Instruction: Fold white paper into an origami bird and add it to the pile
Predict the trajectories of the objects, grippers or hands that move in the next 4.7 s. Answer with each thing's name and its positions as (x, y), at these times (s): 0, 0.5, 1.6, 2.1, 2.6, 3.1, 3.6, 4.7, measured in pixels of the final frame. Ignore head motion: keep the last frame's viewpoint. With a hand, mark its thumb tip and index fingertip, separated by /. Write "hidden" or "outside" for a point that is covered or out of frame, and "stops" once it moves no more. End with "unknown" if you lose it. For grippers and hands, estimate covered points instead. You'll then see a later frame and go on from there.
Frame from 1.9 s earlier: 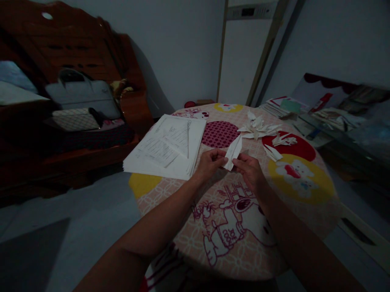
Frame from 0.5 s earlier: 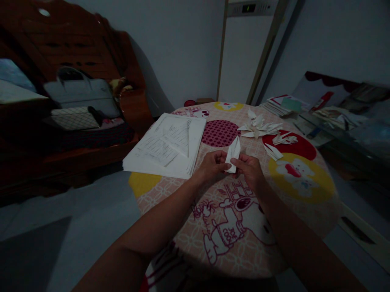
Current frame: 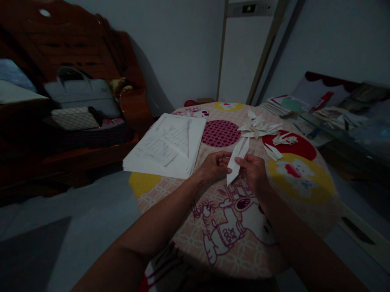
white folded origami paper: (236, 161) (236, 160) (234, 157) (233, 157) (233, 154) (231, 153) (225, 154) (227, 153)
left hand: (233, 174)/(235, 156) (233, 171)/(234, 156) (232, 163)/(225, 156) (232, 164)/(226, 158) (228, 163)/(227, 156) (237, 165)/(233, 155) (233, 161)/(227, 158) (226, 159)/(224, 153)
right hand: (235, 158)/(236, 162) (236, 157)/(238, 162) (241, 153)/(238, 160) (237, 156)/(236, 162) (234, 159)/(234, 165) (236, 159)/(232, 162) (236, 160)/(229, 158) (244, 157)/(245, 156)

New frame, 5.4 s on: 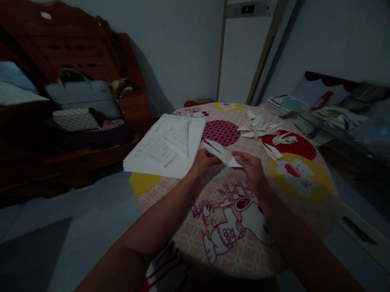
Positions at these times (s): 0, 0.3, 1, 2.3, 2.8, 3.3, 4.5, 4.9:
left hand: (226, 160)/(224, 154) (224, 161)/(223, 155) (228, 157)/(226, 154) (227, 156)/(225, 154) (228, 157)/(226, 148) stops
right hand: (234, 157)/(232, 153) (232, 160)/(231, 163) (231, 161)/(233, 166) (228, 163)/(229, 168) (232, 160)/(231, 164) (231, 159)/(230, 165) (231, 160)/(232, 153) (230, 160)/(232, 152)

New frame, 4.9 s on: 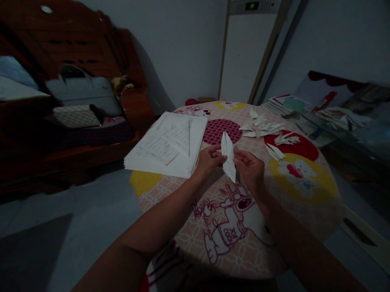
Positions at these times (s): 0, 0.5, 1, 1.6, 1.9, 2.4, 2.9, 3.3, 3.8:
right hand: (232, 160)/(234, 152) (230, 161)/(232, 147) (236, 160)/(234, 147) (235, 160)/(231, 150) (233, 161)/(231, 150) (232, 161)/(231, 150) (234, 157)/(230, 152) (233, 159)/(233, 161) (233, 159)/(235, 163)

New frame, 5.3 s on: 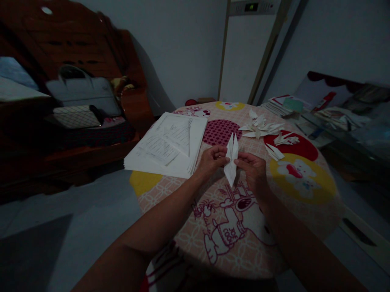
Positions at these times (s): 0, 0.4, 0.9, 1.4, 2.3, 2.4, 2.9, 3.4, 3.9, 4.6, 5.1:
left hand: (232, 161)/(228, 154) (230, 160)/(228, 158) (232, 160)/(227, 158) (233, 159)/(228, 157) (231, 160)/(231, 159) (233, 161)/(232, 159) (236, 163)/(231, 160) (233, 158)/(230, 159) (230, 156)/(226, 157) (235, 160)/(230, 162) (235, 160)/(223, 164)
right hand: (235, 161)/(235, 155) (234, 160)/(234, 157) (235, 159)/(235, 151) (234, 160)/(233, 162) (233, 159)/(236, 162) (233, 159)/(236, 162) (233, 162)/(237, 166) (234, 161)/(234, 164) (233, 159)/(233, 160) (233, 160)/(237, 161) (230, 162)/(234, 169)

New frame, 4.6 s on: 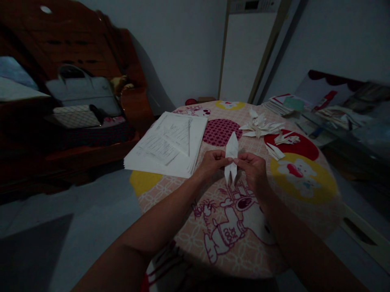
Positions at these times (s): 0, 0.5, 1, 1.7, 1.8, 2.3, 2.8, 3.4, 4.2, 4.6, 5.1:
white folded origami paper: (232, 158) (229, 160) (227, 158) (224, 157) (230, 162) (237, 163) (238, 162) (243, 160) (245, 159) (244, 159) (234, 159)
left hand: (236, 160)/(231, 161) (235, 160)/(223, 164) (230, 157)/(222, 161) (230, 156)/(220, 161) (233, 162)/(224, 163) (236, 172)/(232, 163) (239, 171)/(231, 172) (238, 169)/(234, 173) (235, 170)/(231, 173) (237, 157)/(233, 168) (236, 165)/(226, 166)
right hand: (233, 160)/(237, 160) (230, 162)/(234, 168) (227, 167)/(231, 173) (227, 164)/(227, 173) (229, 161)/(228, 169) (234, 158)/(237, 165) (238, 156)/(240, 165) (243, 154)/(246, 163) (247, 152)/(250, 161) (245, 152)/(248, 162) (245, 150)/(238, 161)

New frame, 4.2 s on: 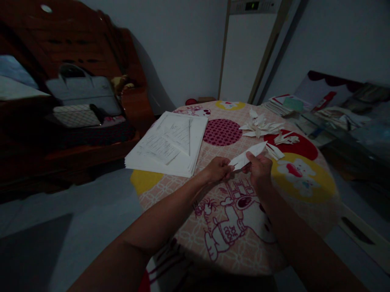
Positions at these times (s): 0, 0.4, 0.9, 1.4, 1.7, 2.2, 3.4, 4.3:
white folded origami paper: (245, 158) (244, 158) (234, 158) (235, 160) (234, 159) (237, 160) (234, 160) (229, 159)
left hand: (235, 169)/(231, 172) (237, 156)/(233, 168) (236, 164)/(227, 165) (235, 165)/(226, 166) (233, 162)/(226, 166) (235, 166)/(230, 167) (235, 162)/(229, 165) (230, 158)/(226, 162)
right hand: (247, 152)/(250, 161) (245, 152)/(248, 161) (245, 149)/(238, 161) (241, 154)/(244, 155) (241, 155)/(243, 154) (241, 155)/(241, 156) (236, 158)/(239, 166) (237, 161)/(226, 158)

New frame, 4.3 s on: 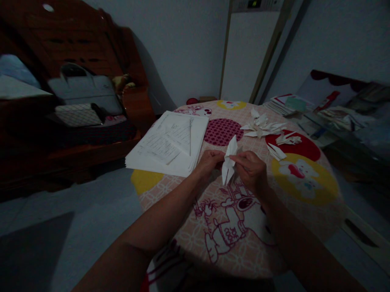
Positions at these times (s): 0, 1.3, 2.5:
right hand: (238, 162)/(227, 159) (234, 159)/(236, 155) (237, 160)/(236, 160)

